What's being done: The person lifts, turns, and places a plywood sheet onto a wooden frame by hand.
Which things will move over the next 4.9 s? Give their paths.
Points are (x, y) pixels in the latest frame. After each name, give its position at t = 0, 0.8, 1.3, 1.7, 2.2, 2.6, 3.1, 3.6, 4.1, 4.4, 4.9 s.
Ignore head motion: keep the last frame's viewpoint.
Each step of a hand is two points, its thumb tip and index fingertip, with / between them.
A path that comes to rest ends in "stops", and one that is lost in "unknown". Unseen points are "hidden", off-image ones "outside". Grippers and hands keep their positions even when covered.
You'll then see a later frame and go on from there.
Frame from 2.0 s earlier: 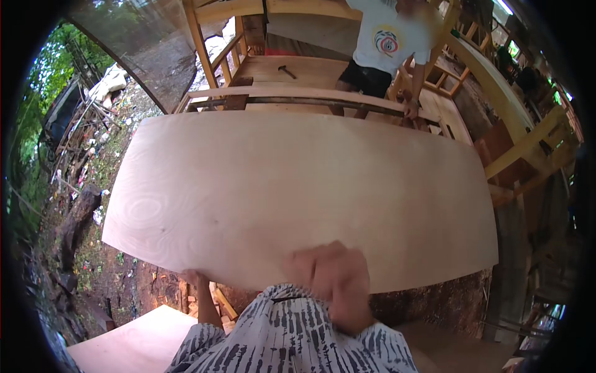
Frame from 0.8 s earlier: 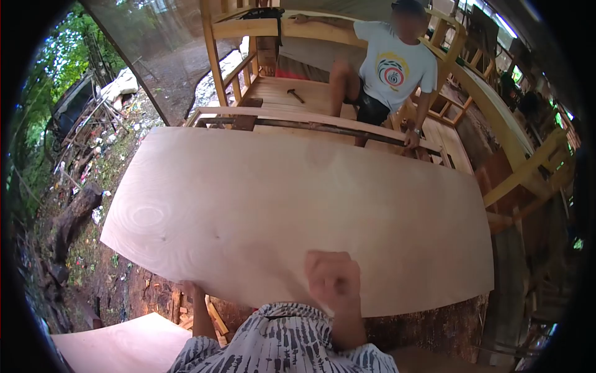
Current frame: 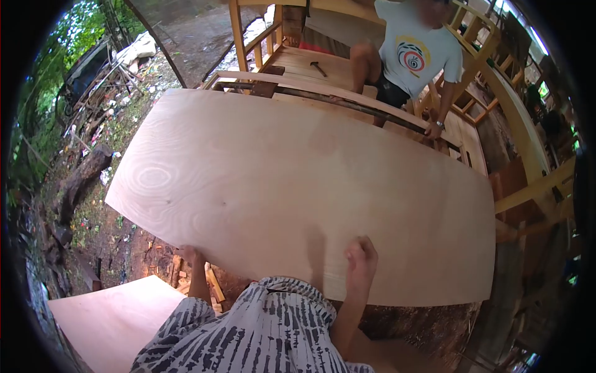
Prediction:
large plywood sheet: (303, 191) (307, 194) (303, 185) (291, 183) (285, 185) (300, 183) (314, 189) (316, 190) (317, 189) (319, 188) (322, 191)
right hand: (355, 241)/(353, 251) outside (325, 306)/(329, 298) (347, 258)/(349, 259) (384, 284)/(384, 283) (385, 285)/(386, 284) (386, 281)/(386, 279) (399, 346)/(403, 319) (349, 235)/(351, 237) (345, 267)/(347, 266) (349, 262)/(351, 261)

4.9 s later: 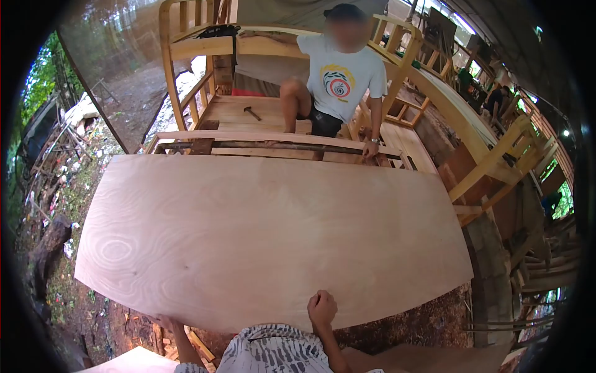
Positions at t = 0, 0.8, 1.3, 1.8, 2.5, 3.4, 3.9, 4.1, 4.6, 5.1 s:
large plywood sheet: (275, 236) (271, 234) (272, 235) (273, 235) (276, 235) (273, 236) (274, 235) (275, 236) (278, 234) (261, 234)
right hand: (317, 296)/(319, 294) (313, 289)/(315, 291) (293, 299)/(297, 300) (294, 303)/(301, 307) (295, 304)/(299, 305) (290, 307)/(292, 308) (287, 299)/(289, 299) (285, 303)/(288, 304) (285, 289)/(288, 288) (313, 309)/(316, 273)

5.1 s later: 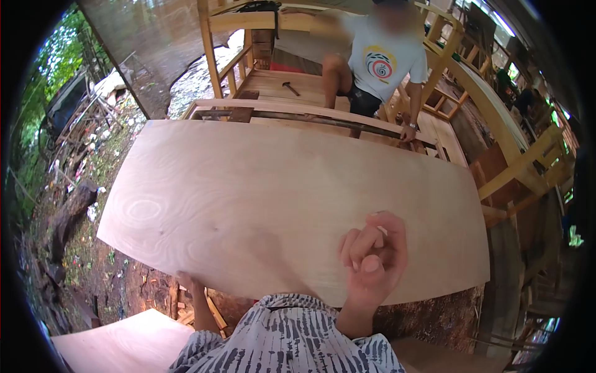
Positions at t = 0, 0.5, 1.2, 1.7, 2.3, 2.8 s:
large plywood sheet: (294, 203) (284, 200) (285, 202) (310, 207) (305, 205) (285, 200)
right hand: (365, 255)/(369, 220) (349, 230)/(334, 211) (411, 226)/(387, 198) (313, 279)/(292, 277) (341, 241)/(338, 244) (353, 272)/(366, 263)

